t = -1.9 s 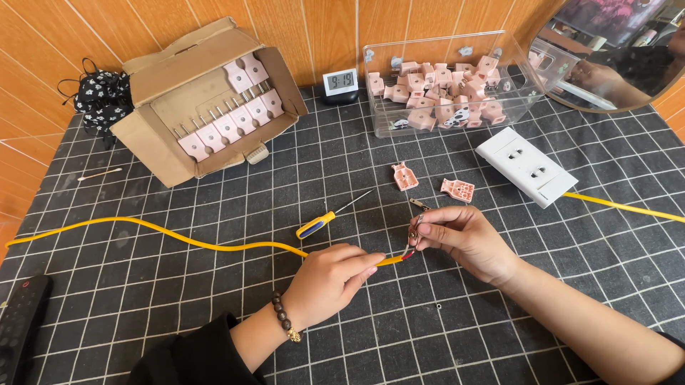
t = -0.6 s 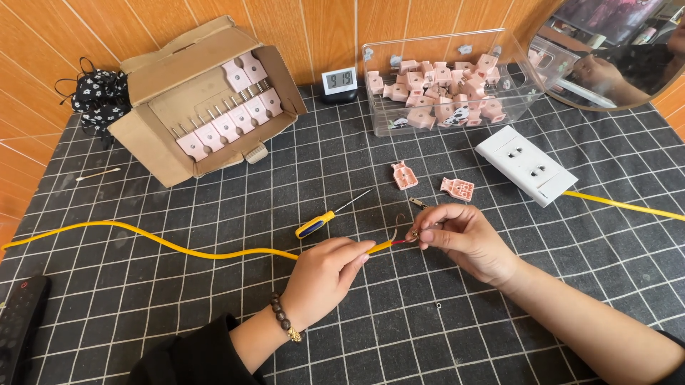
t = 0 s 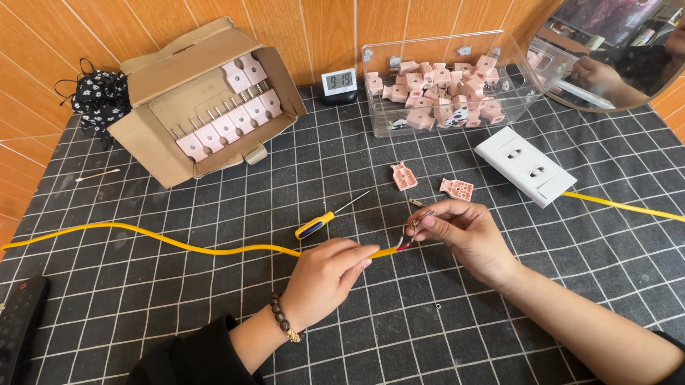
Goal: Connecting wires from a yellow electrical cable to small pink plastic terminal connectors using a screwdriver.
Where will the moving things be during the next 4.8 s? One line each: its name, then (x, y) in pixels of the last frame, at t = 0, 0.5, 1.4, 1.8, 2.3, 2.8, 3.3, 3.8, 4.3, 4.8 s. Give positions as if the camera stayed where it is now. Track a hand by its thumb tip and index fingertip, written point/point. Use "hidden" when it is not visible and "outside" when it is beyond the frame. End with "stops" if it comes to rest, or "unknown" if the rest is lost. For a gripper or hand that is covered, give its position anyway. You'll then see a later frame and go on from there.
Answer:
yellow electrical cable: (218, 252) (218, 255) (213, 239) (212, 243) (214, 239) stops
yellow and blue screwdriver: (326, 217) (326, 217) (326, 217) (334, 211) (352, 239) (346, 240) (349, 237) stops
left hand: (368, 261)/(377, 249) (366, 259)/(376, 249) (356, 244)/(363, 234) (321, 221)/(331, 201) (347, 238)/(352, 235) (337, 232)/(344, 235) (350, 239)/(358, 227) (338, 233)/(348, 227) (344, 238)/(353, 230) (348, 241)/(360, 235)

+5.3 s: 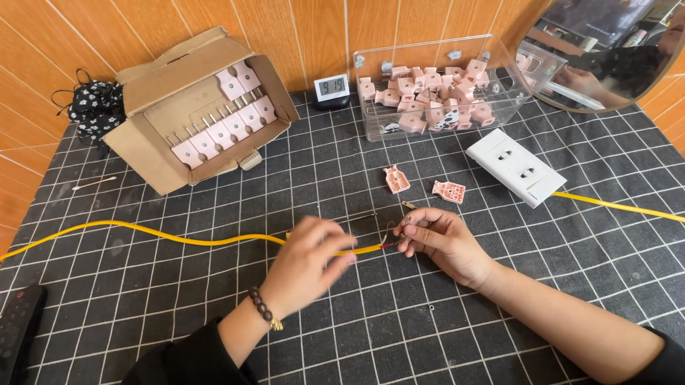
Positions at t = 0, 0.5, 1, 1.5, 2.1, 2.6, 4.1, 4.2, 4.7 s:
yellow electrical cable: (208, 244) (209, 245) (194, 250) (197, 251) (201, 252) (206, 254) (213, 261) (213, 260) (212, 253)
metal plug prong: (405, 226) (396, 236) (354, 190) (364, 198) (374, 205) (389, 217) (404, 248) (404, 248) (405, 237)
metal plug prong: (409, 205) (409, 205) hidden hidden hidden (405, 217) (399, 246) stops
left hand: (348, 254)/(354, 243) (349, 263)/(353, 255) (334, 242)/(335, 237) (341, 247)/(342, 242) (343, 254)/(347, 247) (352, 264)/(359, 256) (356, 274)/(366, 264) (357, 275)/(367, 265) (358, 264)/(363, 257)
right hand: (404, 228)/(400, 225) (405, 228)/(396, 218) (394, 239)/(391, 208) (390, 246)/(389, 207) (414, 217)/(413, 211) (408, 223)/(396, 213) (405, 242)/(396, 233) (405, 243)/(398, 234) (404, 232)/(394, 232)

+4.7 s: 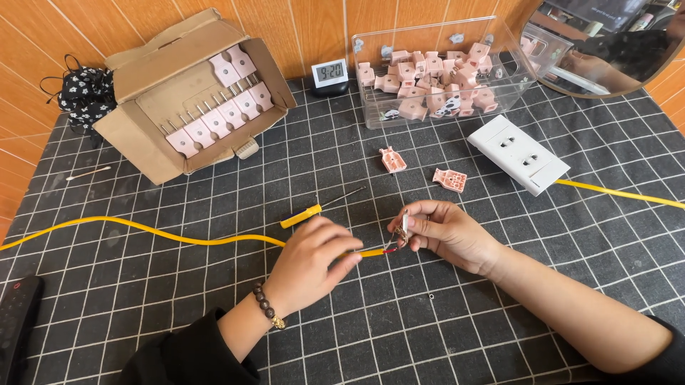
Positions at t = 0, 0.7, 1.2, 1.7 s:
yellow and blue screwdriver: (315, 210) (312, 207) (330, 213) (329, 234)
left hand: (357, 253)/(363, 245) (301, 224)/(313, 195) (323, 218)/(325, 209) (320, 222)/(323, 230)

